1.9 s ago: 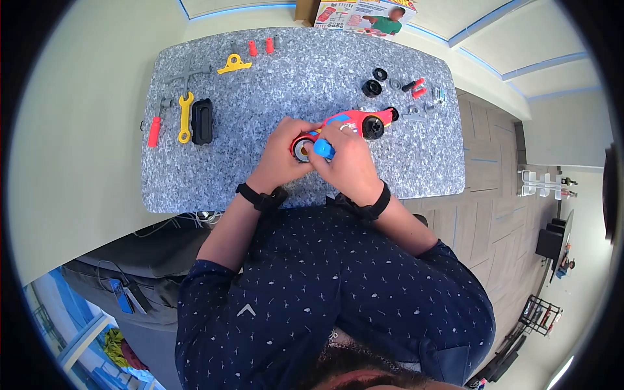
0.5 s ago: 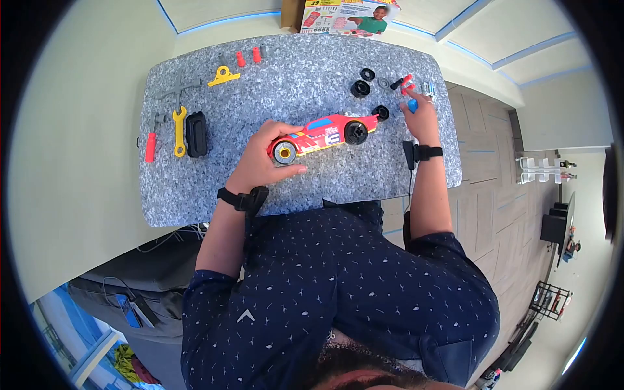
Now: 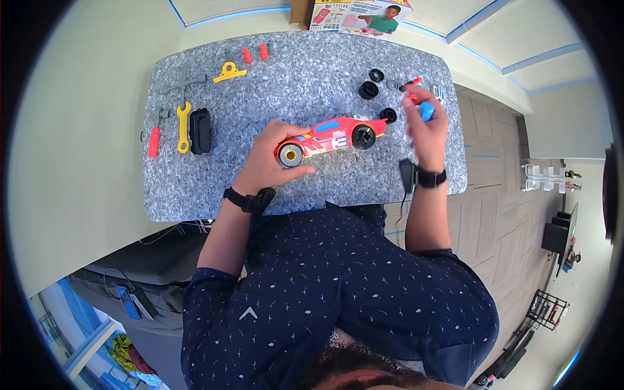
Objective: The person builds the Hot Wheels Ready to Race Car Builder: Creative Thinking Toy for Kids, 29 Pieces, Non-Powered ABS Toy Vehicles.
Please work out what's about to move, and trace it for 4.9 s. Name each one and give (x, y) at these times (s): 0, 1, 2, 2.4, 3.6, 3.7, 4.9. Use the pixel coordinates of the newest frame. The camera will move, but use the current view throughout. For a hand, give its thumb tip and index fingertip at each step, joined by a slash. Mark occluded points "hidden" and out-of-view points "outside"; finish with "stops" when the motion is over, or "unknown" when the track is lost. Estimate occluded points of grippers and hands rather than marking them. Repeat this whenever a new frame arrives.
red toy car: (330, 137) (358, 129) (330, 142) (330, 136) (337, 139) (338, 138) (315, 133)
blue toy screwdriver: (426, 111) (319, 153) (299, 138) (302, 132) (409, 116) (405, 123) (371, 156)
red plastic screw: (412, 97) (298, 158) hidden hidden (300, 154) (301, 154) hidden
left hand: (312, 172)/(309, 132) (320, 174)/(310, 142) (299, 145)/(305, 135) (305, 153)/(313, 142) (308, 165)/(324, 134) (302, 166)/(324, 134) (256, 135)/(264, 105)
right hand: (403, 103)/(404, 91) (324, 162)/(296, 150) (291, 153)/(274, 126) (295, 139)/(285, 108) (384, 113)/(390, 89) (383, 129)/(389, 100) (366, 166)/(363, 151)

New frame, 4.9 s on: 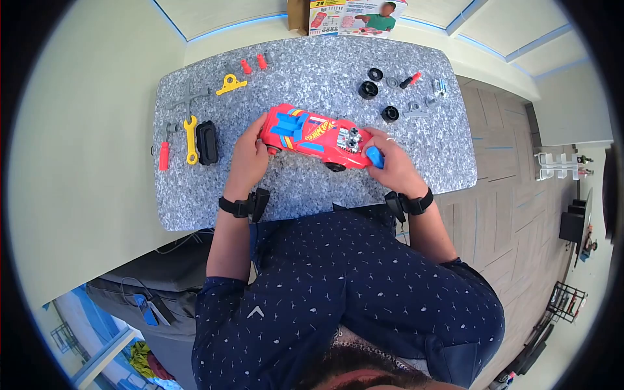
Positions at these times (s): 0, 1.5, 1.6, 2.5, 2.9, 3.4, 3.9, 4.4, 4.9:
red toy car: (317, 137) (296, 126) (300, 135) (306, 137) (308, 140) (316, 134) (316, 134) (318, 141) (323, 141)
blue toy screwdriver: (374, 156) (391, 118) (391, 120) (393, 106) (379, 87) (324, 170) (321, 167) (400, 119) (378, 78)
small black wheel: (390, 114) (382, 116) (378, 118) (348, 118) (352, 123) (354, 121) (356, 123) (358, 126) (361, 130)
large black wheel: (368, 91) (368, 91) (368, 91) (368, 91) (370, 83) (295, 164) (298, 169) stops
left hand: (260, 143)/(266, 114) (278, 172)/(282, 121) (279, 181)/(285, 126) (268, 167)/(283, 127) (289, 184)/(291, 128) (292, 182)/(295, 129) (297, 187)/(300, 127) (301, 189)/(300, 128) (311, 188)/(303, 129)
right hand: (370, 167)/(366, 151) (381, 128)/(381, 103) (374, 131)/(374, 108) (379, 106)/(382, 84) (371, 93)/(365, 71) (298, 185)/(292, 159) (302, 173)/(297, 154) (373, 112)/(379, 102) (366, 86)/(372, 69)

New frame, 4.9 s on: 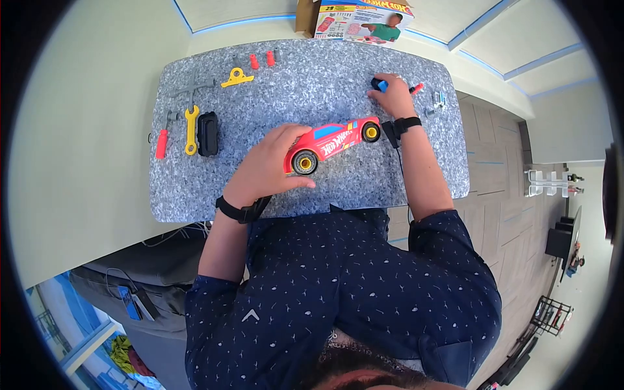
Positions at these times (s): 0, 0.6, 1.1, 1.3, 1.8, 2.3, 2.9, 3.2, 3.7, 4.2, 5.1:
red toy car: (330, 140) (327, 142) (327, 133) (327, 133) (328, 134) (332, 140) (331, 140) (331, 139) (332, 136) (321, 140) (349, 122)
blue toy screwdriver: (382, 86) (389, 119) (329, 161) (328, 166) (328, 170) (414, 114) (414, 104) (412, 102) (339, 159) (360, 157) (305, 145)
black wheel rim ring: (376, 83) (358, 117) (306, 157) (307, 161) (307, 160) (306, 162) (306, 162) (306, 162) (305, 164) (307, 163) hidden
black plastic screw: (412, 91) (412, 91) (412, 91) (412, 91) (412, 91) (412, 91) (406, 94) (407, 90) (308, 161) (308, 164) hidden
left hand: (313, 186)/(310, 127) (312, 185)/(311, 126) (312, 179)/(311, 126) (314, 181)/(312, 127) (312, 178)/(313, 127) (309, 182)/(314, 128) (308, 181)/(313, 128) (308, 181)/(312, 128) (313, 187)/(313, 128) (316, 187)/(313, 130) (307, 156)/(305, 141)
right hand: (370, 92)/(377, 77) (360, 119)/(366, 111) (306, 166)/(312, 147) (308, 170)/(312, 152) (307, 173)/(307, 151) (402, 110)/(410, 94) (399, 104)/(408, 91) (397, 102)/(407, 85) (315, 169)/(310, 162) (381, 159)/(343, 145) (308, 147)/(289, 132)

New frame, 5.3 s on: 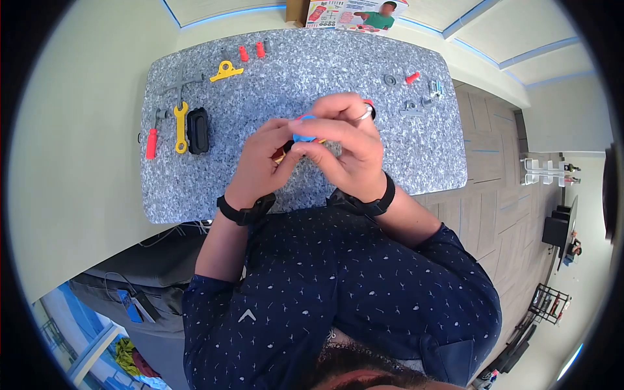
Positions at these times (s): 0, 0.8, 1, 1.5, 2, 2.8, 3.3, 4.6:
red toy car: (325, 141) (340, 116) (320, 142) (350, 111) (349, 112) (340, 114) (341, 117) (292, 130)
blue toy screwdriver: (305, 130) (306, 132) (305, 135) (308, 135) (311, 131) (311, 141) (309, 145) (409, 88)
small black wheel: (371, 111) (365, 115) (367, 115) (364, 112) (365, 113) (366, 113) (367, 117) (335, 124)
left hand: (305, 149)/(303, 134) (305, 152)/(301, 135) (304, 150)/(302, 134) (307, 151)/(306, 130) (308, 152)/(303, 134) (309, 153)/(305, 135) (309, 154)/(303, 136) (267, 144)/(283, 114)
right hand: (307, 141)/(292, 126) (298, 159)/(283, 128) (301, 148)/(287, 116) (296, 161)/(285, 128) (301, 153)/(288, 111) (307, 155)/(298, 112) (306, 159)/(287, 127) (400, 90)/(406, 74)

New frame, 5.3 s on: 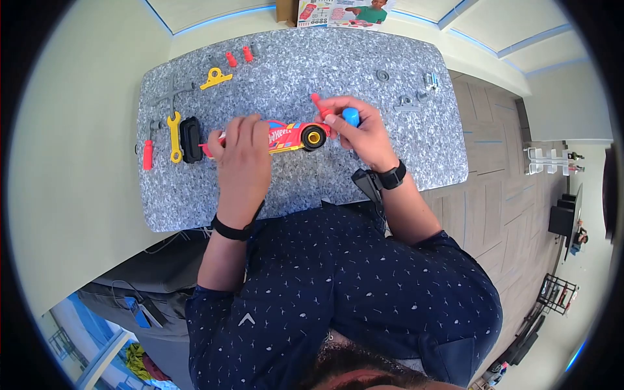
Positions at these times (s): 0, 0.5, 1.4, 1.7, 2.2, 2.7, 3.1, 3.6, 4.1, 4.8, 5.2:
red toy car: (276, 137) (269, 152) (265, 158) stops
blue toy screwdriver: (351, 117) (363, 120) (359, 123) (325, 148) (341, 146) (342, 148) (365, 126) (361, 136) (343, 156) (338, 170) (339, 178)
small black wheel: (313, 136) (316, 151) (315, 151) (310, 157) (311, 155) (311, 157) (312, 155) (311, 156) (312, 158) (314, 149) (313, 152)
black plastic screw: hidden (233, 165) (234, 174) stops
red plastic screw: (320, 105) (352, 117) (353, 113) (353, 112) (353, 112) (353, 112) (351, 116) (328, 148) hidden hidden hidden
gray wheel rim ring: (382, 75) (382, 75) (330, 144) (310, 158) (315, 155) stops
left hand: (265, 151)/(265, 125) (301, 159)/(294, 137) (329, 165)/(301, 141) (320, 165)/(302, 143) (324, 166)/(304, 144) (324, 167)/(304, 145) (318, 169)/(305, 133) (331, 173)/(307, 134) (322, 164)/(306, 134) (329, 162)/(301, 134) (334, 164)/(305, 121)
right hand: (327, 116)/(319, 106) (351, 122)/(350, 111) (339, 133)/(332, 126) (314, 155)/(312, 145) (320, 166)/(319, 146) (318, 166)/(315, 146) (351, 133)/(355, 112) (334, 142)/(328, 145) (314, 166)/(313, 155) (312, 174)/(329, 161) (321, 181)/(328, 166)

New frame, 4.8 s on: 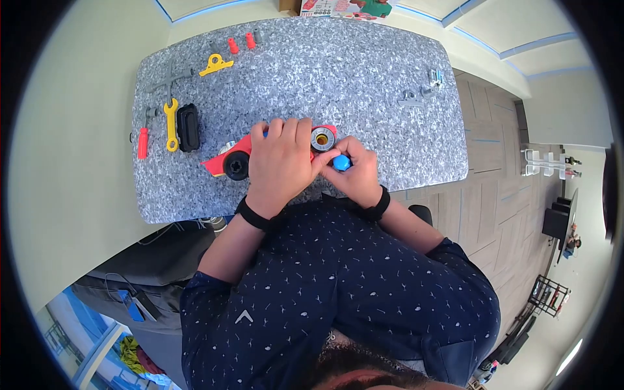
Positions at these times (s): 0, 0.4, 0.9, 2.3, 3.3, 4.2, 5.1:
blue toy screwdriver: (341, 163) (342, 171) (353, 140) (331, 124) (345, 113) (349, 124) (415, 101)
left hand: (333, 154)/(305, 124) (339, 157)/(310, 111) (337, 159)/(311, 116) (334, 143)/(327, 124) (323, 147)/(324, 94) (331, 155)/(336, 97) (295, 155)/(291, 133)
right hand: (315, 166)/(333, 153) (324, 174)/(331, 158) (323, 145)/(332, 127) (334, 144)/(321, 121) (325, 137)/(323, 97) (329, 138)/(330, 105) (399, 100)/(415, 97)

